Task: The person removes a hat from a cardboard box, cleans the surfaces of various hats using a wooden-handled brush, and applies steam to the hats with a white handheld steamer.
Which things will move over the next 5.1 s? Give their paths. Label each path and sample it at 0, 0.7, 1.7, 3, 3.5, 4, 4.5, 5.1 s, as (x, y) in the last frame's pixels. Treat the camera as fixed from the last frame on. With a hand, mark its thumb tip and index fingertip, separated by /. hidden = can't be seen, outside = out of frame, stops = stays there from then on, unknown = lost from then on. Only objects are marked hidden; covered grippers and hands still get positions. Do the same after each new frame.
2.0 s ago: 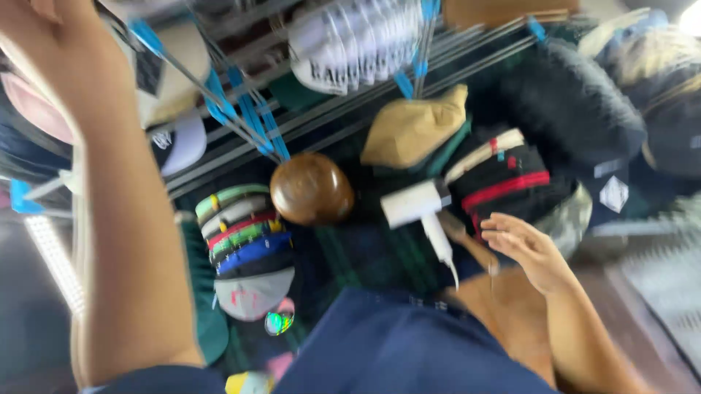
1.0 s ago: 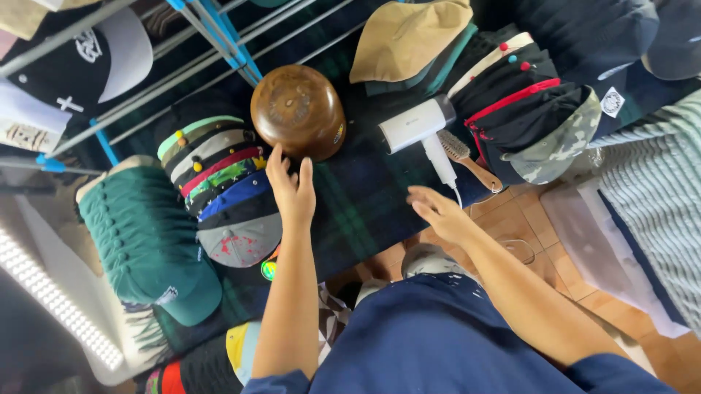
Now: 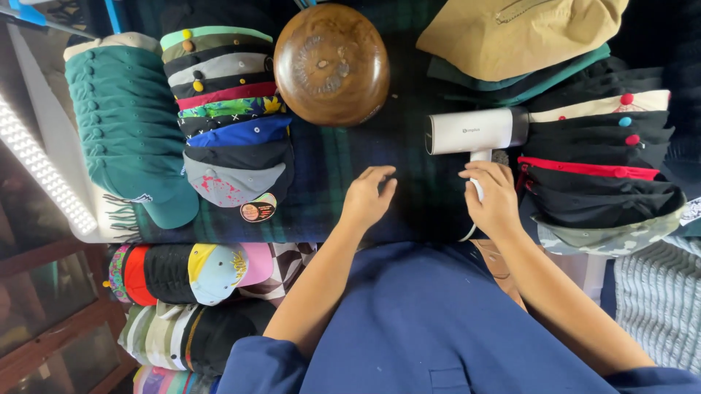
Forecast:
round wooden hat block: (331, 65) (331, 65) (331, 65) (336, 65) (375, 148) (386, 198) (377, 203) (386, 193)
left hand: (393, 182)/(394, 170) (347, 178)/(317, 163) (446, 261)/(459, 249) (266, 65)/(289, 42) (294, 141)/(315, 113) (318, 190)/(337, 167) (353, 210)/(341, 176) (353, 211)/(340, 177)
right hand: (470, 183)/(461, 174) (472, 208)/(470, 194) (473, 220)/(471, 205) (381, 26)/(373, 16) (439, 131)/(410, 127) (435, 193)/(414, 182) (395, 203)/(407, 175) (570, 106)/(585, 104)

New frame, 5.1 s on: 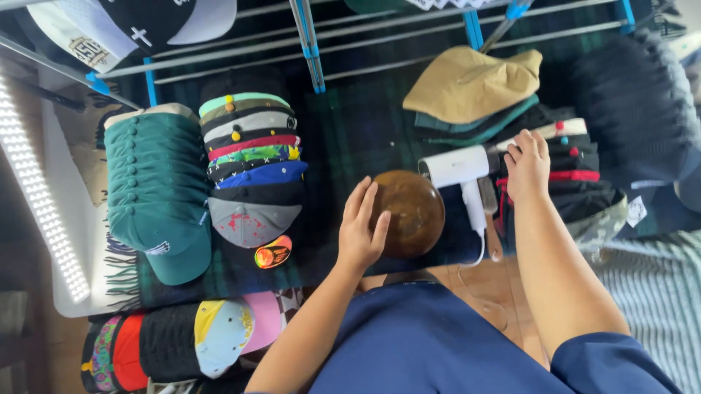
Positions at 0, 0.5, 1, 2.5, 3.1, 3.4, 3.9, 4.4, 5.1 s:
stack of tan and green bucket hats: (473, 93) (477, 79) (400, 90) (390, 97) stops
black bucket hat: hidden hidden (507, 108) (507, 108) (507, 102) (521, 93) (457, 78) (358, 90) (350, 107)
stack of caps with camouflage front cap: (570, 181) (570, 181) (570, 181) (570, 181) (570, 181) (570, 181) (570, 181) (570, 181) (550, 184)
left hand: (387, 212)/(374, 183) (389, 198)/(379, 174) (389, 197)/(378, 172) (549, 155)/(553, 140) (507, 129)/(511, 108) (512, 97)/(505, 91) (474, 65)/(457, 62) (401, 115)/(361, 97) (567, 127)/(536, 124)
right hand: (526, 131)/(534, 133) (511, 60)/(509, 90) (419, 91)/(431, 84) (584, 256)/(593, 257) (547, 249)/(543, 249) (556, 246)/(546, 250) (578, 240)/(563, 244) (569, 246)/(570, 246) (577, 244)/(573, 240)

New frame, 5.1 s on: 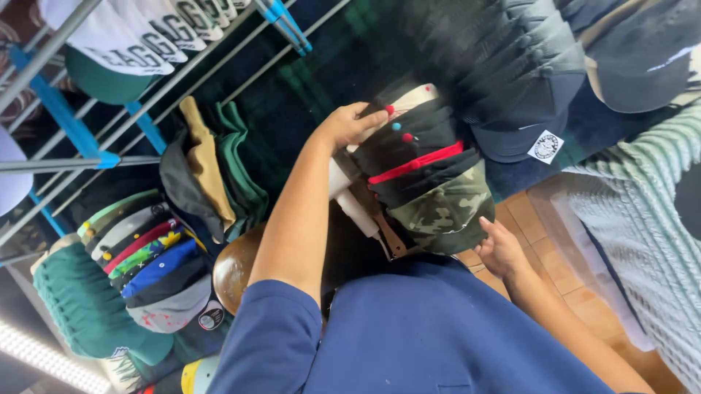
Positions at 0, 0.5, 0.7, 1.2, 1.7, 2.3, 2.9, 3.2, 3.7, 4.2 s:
round wooden hat block: (235, 274) (235, 274) (235, 274) (235, 274) (235, 274) (235, 274) (245, 284) (257, 288) (269, 275) (277, 264)
stack of caps with camouflage front cap: (422, 170) (421, 174) (419, 171) (411, 158) (391, 110) stops
left hand: (396, 115)/(382, 109) (405, 141)/(394, 147) (392, 130)/(380, 137) (378, 118)/(357, 134) (331, 47)/(317, 36) (372, 255)/(365, 231) (228, 294)/(211, 272) (220, 303)/(223, 261) (240, 277)/(231, 249) (236, 277)/(229, 254)
right hand: (480, 217)/(479, 211) (472, 211)/(466, 206) (463, 212)/(464, 215) (459, 197)/(448, 189) (447, 172)/(453, 181) (370, 220)/(366, 205) (249, 245)/(245, 227) (273, 260)/(273, 238) (286, 258)/(294, 234) (390, 294)/(394, 280)

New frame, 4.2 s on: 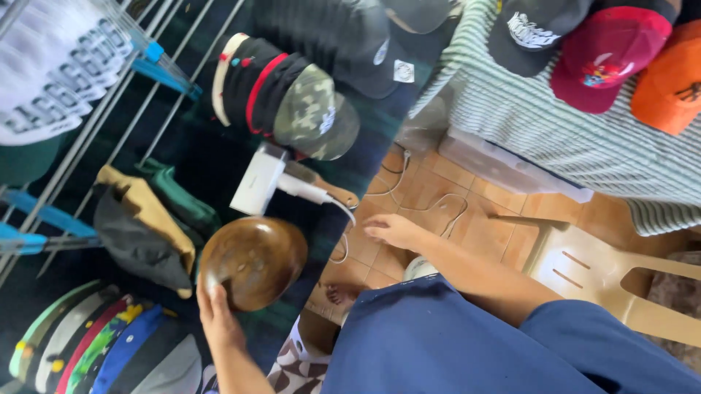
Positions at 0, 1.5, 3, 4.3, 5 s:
gray cap with red splatter and black brim: (170, 372) (170, 372) (167, 357) (242, 258) (254, 260)
left hand: (213, 283)/(199, 273) (264, 323)/(246, 305) (205, 379)/(214, 381) (242, 337)/(248, 340) (296, 294)/(277, 330)
right hand: (365, 230)/(363, 224) (213, 290)/(202, 294) (236, 306)/(235, 312) (221, 200)/(205, 206) (205, 241)/(204, 244)

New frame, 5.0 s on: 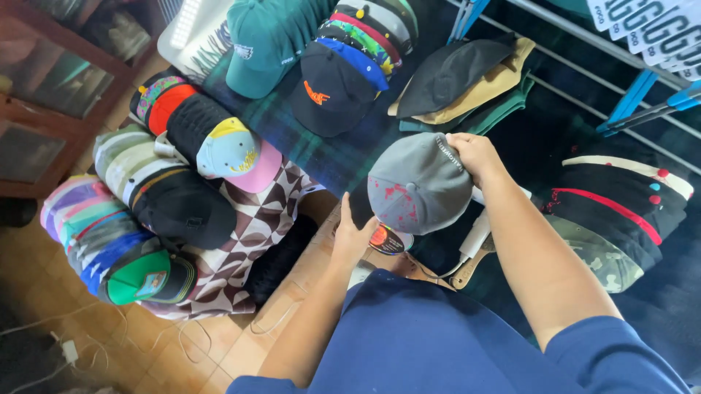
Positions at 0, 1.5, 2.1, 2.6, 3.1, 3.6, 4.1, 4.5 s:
wooden-handled brush: (471, 266) (471, 266) (471, 266) (471, 266) (471, 266) (471, 266) (471, 266) (483, 245)
left hand: (377, 219)/(346, 194) (394, 231)/(370, 181) (385, 229)/(372, 173) (371, 199)/(376, 164) (388, 159)/(397, 135) (422, 157)/(438, 143) (391, 142)/(399, 154) (388, 132)/(399, 125)
right hand: (442, 140)/(438, 137) (468, 150)/(444, 145) (473, 170)/(456, 157) (476, 189)/(473, 174) (447, 221)/(462, 205) (438, 167)/(455, 150) (477, 212)/(472, 204) (473, 260)/(483, 259)

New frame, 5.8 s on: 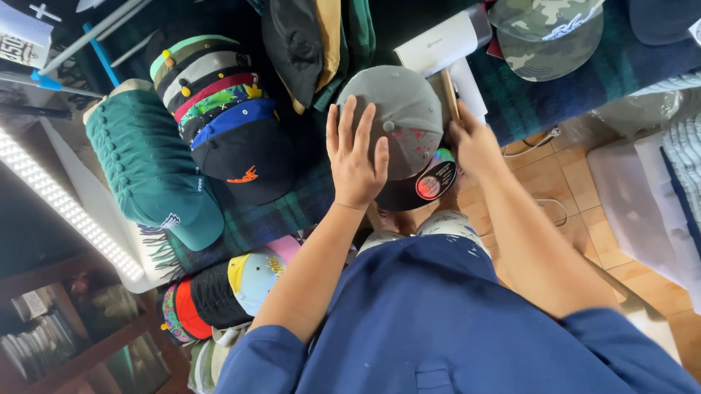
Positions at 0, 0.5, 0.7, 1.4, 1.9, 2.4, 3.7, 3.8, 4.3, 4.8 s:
gray cap with red splatter and black brim: (392, 127) (392, 127) (392, 127) (392, 127) (392, 127) (389, 124) (379, 125) (379, 133) (332, 144) (366, 150)
wooden-handled brush: (450, 104) (455, 122) (463, 87) (439, 78) (453, 94) (391, 55) (357, 141) (351, 115) (289, 182) (326, 128)
left hand: (383, 137)/(372, 106) (386, 135)/(375, 103) (387, 133)/(376, 103) (382, 127)/(374, 101) (382, 132)/(368, 107) (362, 166)/(340, 149) (380, 188)/(350, 167) (381, 192)/(353, 170) (334, 176)/(318, 154) (345, 161)/(326, 123)
right hand: (452, 125)/(458, 102) (465, 156)/(471, 122) (480, 117)/(477, 90) (458, 105)/(451, 76) (471, 122)/(464, 93) (433, 66)/(412, 50) (403, 128)/(365, 130) (406, 99)/(379, 105) (336, 189)/(299, 156) (361, 95)/(354, 76)

